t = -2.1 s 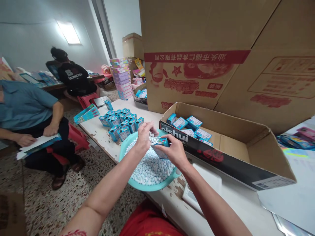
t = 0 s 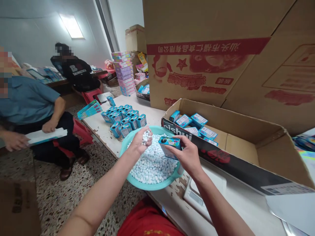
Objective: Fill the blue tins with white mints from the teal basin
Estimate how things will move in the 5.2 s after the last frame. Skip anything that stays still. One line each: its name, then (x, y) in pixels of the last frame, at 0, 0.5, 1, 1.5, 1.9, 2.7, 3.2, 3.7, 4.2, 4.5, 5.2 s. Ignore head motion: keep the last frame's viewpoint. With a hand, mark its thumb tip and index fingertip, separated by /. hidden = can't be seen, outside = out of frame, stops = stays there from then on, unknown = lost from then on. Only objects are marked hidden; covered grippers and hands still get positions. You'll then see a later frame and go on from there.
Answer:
blue mint tin: (170, 147) (161, 147) (159, 144) (160, 144) (161, 146) (170, 145) (174, 148) (160, 147) (198, 170) (217, 181) (218, 180)
left hand: (152, 127)/(150, 132) (154, 120)/(150, 126) (159, 121)/(153, 122) (159, 116)/(154, 124) (161, 118)/(158, 123) (159, 139)/(157, 139) (154, 134)/(151, 141) (154, 121)/(151, 129) (154, 147)/(152, 141) (156, 159)/(153, 154) (149, 154)/(147, 155)
right hand: (166, 145)/(171, 139) (155, 147)/(159, 140) (155, 145)/(160, 138) (157, 144)/(162, 138) (157, 145)/(163, 139) (171, 145)/(177, 138) (173, 148)/(179, 141) (156, 148)/(160, 141) (200, 169)/(206, 160) (220, 180)/(227, 175) (251, 203)/(270, 209)

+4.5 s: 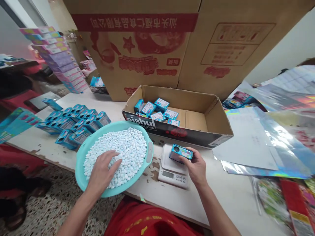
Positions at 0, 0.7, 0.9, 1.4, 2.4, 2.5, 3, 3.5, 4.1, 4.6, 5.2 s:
blue mint tin: (181, 154) (181, 154) (181, 154) (181, 155) (136, 139) (142, 140) (179, 155) stops
left hand: (120, 159)/(118, 154) (111, 158)/(111, 158) (109, 158)/(109, 159) (110, 157)/(110, 160) (118, 138)/(122, 137) (118, 136)/(121, 137) (125, 155)/(124, 148) (121, 166)/(120, 159) (123, 167)/(122, 161) (119, 157)/(119, 157) (161, 148)/(161, 150)
right hand: (179, 154)/(185, 148) (202, 162)/(213, 160) (201, 162)/(210, 159) (179, 160)/(188, 152) (134, 144)/(136, 134) (142, 143)/(146, 133) (179, 159)/(184, 153) (207, 162)/(204, 160) (199, 164)/(200, 163) (199, 165)/(200, 164) (201, 166)/(201, 165)

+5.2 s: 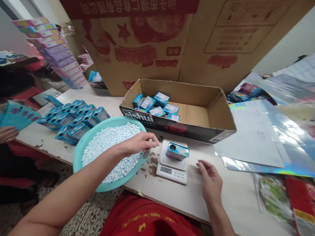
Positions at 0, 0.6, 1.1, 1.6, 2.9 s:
left hand: (157, 144)/(157, 146) (169, 145)/(177, 146) (140, 136)/(144, 138) (140, 104)/(144, 98) (111, 106)/(106, 98)
right hand: (200, 162)/(200, 161) (206, 165)/(206, 163) (209, 168)/(210, 166) unknown

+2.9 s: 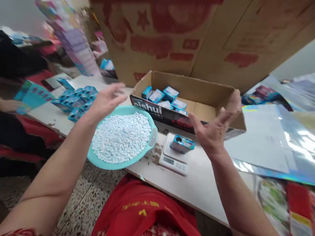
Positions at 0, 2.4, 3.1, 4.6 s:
blue mint tin: (182, 144) hidden (77, 125) (77, 125)
blue mint tin: (179, 105) (178, 105) (180, 115) (204, 149)
right hand: (190, 115)/(233, 92) (177, 110)/(180, 104) (176, 123)/(178, 107) (205, 148)/(210, 140)

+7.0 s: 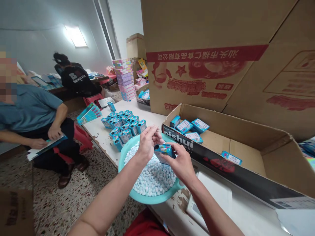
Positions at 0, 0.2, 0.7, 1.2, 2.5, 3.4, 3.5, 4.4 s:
blue mint tin: (164, 153) (171, 151) (173, 151) (163, 153) (159, 151) (162, 153) (161, 153) (170, 155)
left hand: (156, 125)/(157, 128) (152, 134)/(151, 137) (162, 154)/(157, 155) (153, 127)/(152, 131) (152, 126)/(152, 135) (158, 127)/(156, 128) (153, 125)/(151, 125) (147, 137)/(145, 143)
right hand: (162, 154)/(164, 146) (170, 152)/(172, 143) (174, 149)/(176, 142) (159, 156)/(162, 148) (157, 154)/(159, 146) (160, 155)/(163, 147) (163, 155)/(165, 146) (171, 157)/(173, 149)

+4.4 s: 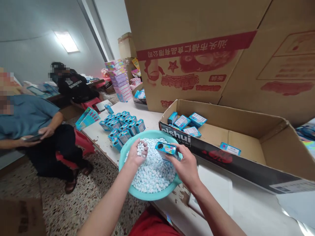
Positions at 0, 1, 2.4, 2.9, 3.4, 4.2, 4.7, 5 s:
blue mint tin: (167, 151) (187, 164) (220, 178) (220, 178) (220, 178) (199, 156) (170, 151) (173, 151)
blue mint tin: (230, 149) (230, 149) (235, 151) outside (287, 220) (253, 231) stops
left hand: (144, 136)/(142, 142) (149, 152)/(146, 148) (149, 167)/(146, 163) unknown
right hand: (168, 153)/(169, 145) (190, 167)/(193, 156) (240, 154)/(238, 152) outside (277, 217)/(310, 224) (197, 160)/(202, 151) (167, 154)/(168, 147) (170, 156)/(172, 147)

